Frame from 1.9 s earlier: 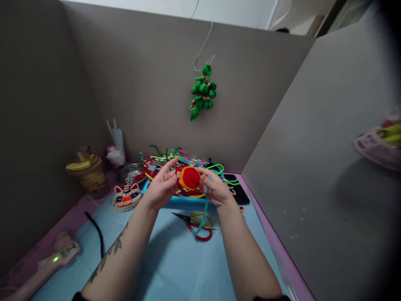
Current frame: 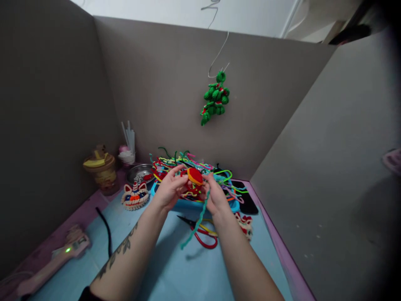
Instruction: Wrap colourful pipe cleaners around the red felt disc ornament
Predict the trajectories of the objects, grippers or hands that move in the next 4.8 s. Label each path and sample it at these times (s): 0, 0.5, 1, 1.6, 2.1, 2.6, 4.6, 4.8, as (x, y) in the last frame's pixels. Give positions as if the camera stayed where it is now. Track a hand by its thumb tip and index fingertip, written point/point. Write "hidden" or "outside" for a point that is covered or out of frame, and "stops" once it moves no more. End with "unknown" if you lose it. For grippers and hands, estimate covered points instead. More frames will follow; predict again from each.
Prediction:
teal pipe cleaner: (200, 217) (200, 190) (200, 189) (199, 190) (200, 191) (199, 190) (199, 220) (204, 196)
left hand: (189, 177)/(184, 167) (196, 181)/(184, 166) (197, 182)/(186, 166) (195, 183)/(186, 164) (196, 188)/(188, 163) (193, 185)/(184, 162) (196, 186)/(188, 166) (199, 189)/(194, 169)
right hand: (209, 173)/(203, 175) (201, 183)/(197, 182) (201, 184)/(198, 182) (200, 184)/(197, 180) (201, 185)/(196, 184) (199, 184)/(194, 183) (208, 209)/(201, 207) (207, 197)/(202, 194)

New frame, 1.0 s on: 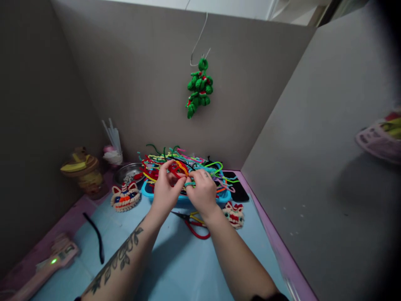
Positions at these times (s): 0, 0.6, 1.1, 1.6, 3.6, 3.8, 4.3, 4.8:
red disc ornament with orange rim: (179, 171) (178, 171) (180, 172) (178, 171) (179, 174) (183, 177) stops
teal pipe cleaner: (190, 184) (189, 184) (190, 186) (189, 185) (189, 215) (193, 190) (194, 187) (195, 186)
left hand: (186, 177)/(174, 162) (184, 178)/(173, 160) (185, 183)/(175, 159) (182, 181)/(171, 158) (183, 181)/(176, 162) (188, 184)/(182, 165) (187, 185)/(182, 165) (188, 186)/(179, 162)
right hand: (190, 179)/(188, 177) (190, 179)/(187, 175) (191, 179)/(186, 179) (189, 179)/(184, 178) (197, 203)/(190, 202) (197, 191)/(191, 188) (195, 187)/(192, 183) (196, 186)/(190, 184)

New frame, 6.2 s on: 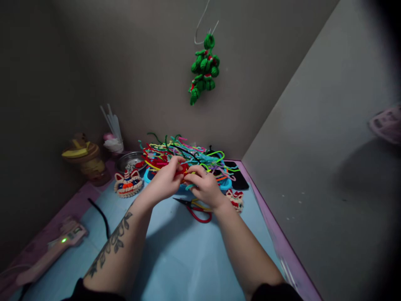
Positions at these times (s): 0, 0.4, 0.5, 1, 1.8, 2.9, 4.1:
red disc ornament with orange rim: (184, 171) (181, 172) (181, 173) (179, 174) (193, 175) (194, 175) (191, 173)
teal pipe cleaner: hidden hidden hidden (201, 194) (202, 193) (201, 194) (197, 202)
left hand: (182, 176)/(185, 164) (180, 177)/(183, 167) (181, 178)/(184, 168) (182, 172)/(178, 161) (190, 176)/(192, 176) (191, 175)/(194, 176) (188, 173)/(188, 177)
right hand: (190, 183)/(182, 182) (189, 184)/(179, 185) (189, 184)/(179, 185) (199, 177)/(187, 171) (198, 174)/(195, 173) (199, 175)/(194, 176) (196, 174)/(190, 173)

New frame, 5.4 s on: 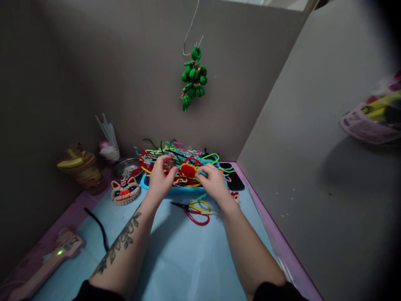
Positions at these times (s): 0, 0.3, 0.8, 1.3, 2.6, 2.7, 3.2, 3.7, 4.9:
red disc ornament with orange rim: (188, 171) (187, 178) (177, 175) (181, 174) (197, 160) (197, 161) (192, 163) (187, 187) (190, 195)
teal pipe cleaner: (202, 196) (201, 198) (226, 192) (232, 155) (212, 196) (211, 193) (203, 189) (186, 206) (188, 209)
left hand: (179, 169)/(175, 161) (184, 181)/(185, 169) (177, 175)/(172, 167) (178, 174)/(172, 170) (184, 170)/(180, 165) (183, 168)/(181, 165) (187, 170)/(188, 170) (177, 181)/(177, 180) (187, 195)/(191, 194)
right hand: (196, 174)/(194, 174) (196, 176)/(192, 177) (225, 159)/(225, 163) (233, 165)/(227, 163) (208, 166)/(205, 168) (209, 165)/(206, 166) (207, 164)/(205, 162) (191, 205)/(187, 191) (196, 203)/(198, 205)

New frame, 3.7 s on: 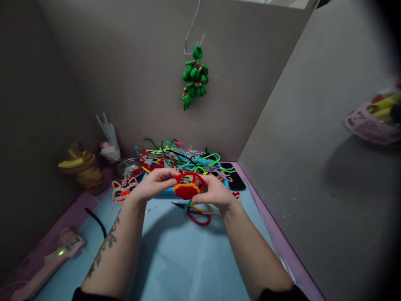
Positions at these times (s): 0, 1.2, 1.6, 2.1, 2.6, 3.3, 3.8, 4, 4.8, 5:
red disc ornament with orange rim: (188, 187) (192, 196) (194, 195) (203, 166) (184, 165) (192, 164) (192, 162) (194, 163) (187, 163) (190, 163)
teal pipe cleaner: (187, 207) (189, 210) (192, 208) (191, 205) (206, 163) (209, 166) (203, 171) (216, 164) (193, 171) (194, 171)
left hand: (178, 182)/(178, 181) (188, 195)/(193, 195) (189, 189)/(193, 186) (190, 171)/(189, 166) (178, 167)/(177, 167) (184, 169)/(184, 168) (186, 170)/(183, 169) (182, 172)/(184, 167) (197, 176)/(190, 174) (198, 176)/(190, 170)
right hand: (192, 205)/(188, 191) (197, 204)/(199, 206) (197, 207)/(201, 204) (215, 162)/(202, 165) (218, 160)/(213, 161) (216, 168)/(216, 168) (210, 172)/(208, 173) (224, 167)/(224, 167) (197, 173)/(199, 173) (198, 172)/(201, 172)

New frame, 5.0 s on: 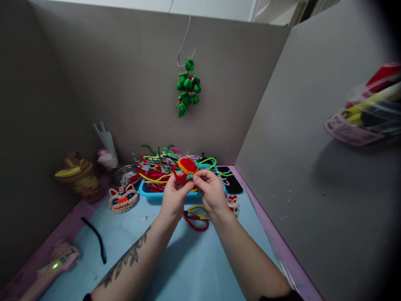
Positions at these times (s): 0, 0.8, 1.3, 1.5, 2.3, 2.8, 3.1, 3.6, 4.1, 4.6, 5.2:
right hand: (194, 177)/(197, 177) (202, 176)/(200, 178) (201, 183)/(196, 180) (200, 184)/(195, 181) (194, 180)/(193, 183) (196, 180)/(193, 182) (196, 179)/(192, 181) (193, 179)/(190, 179) (195, 178)/(193, 180) (191, 178)/(193, 181) (193, 175)/(194, 174)

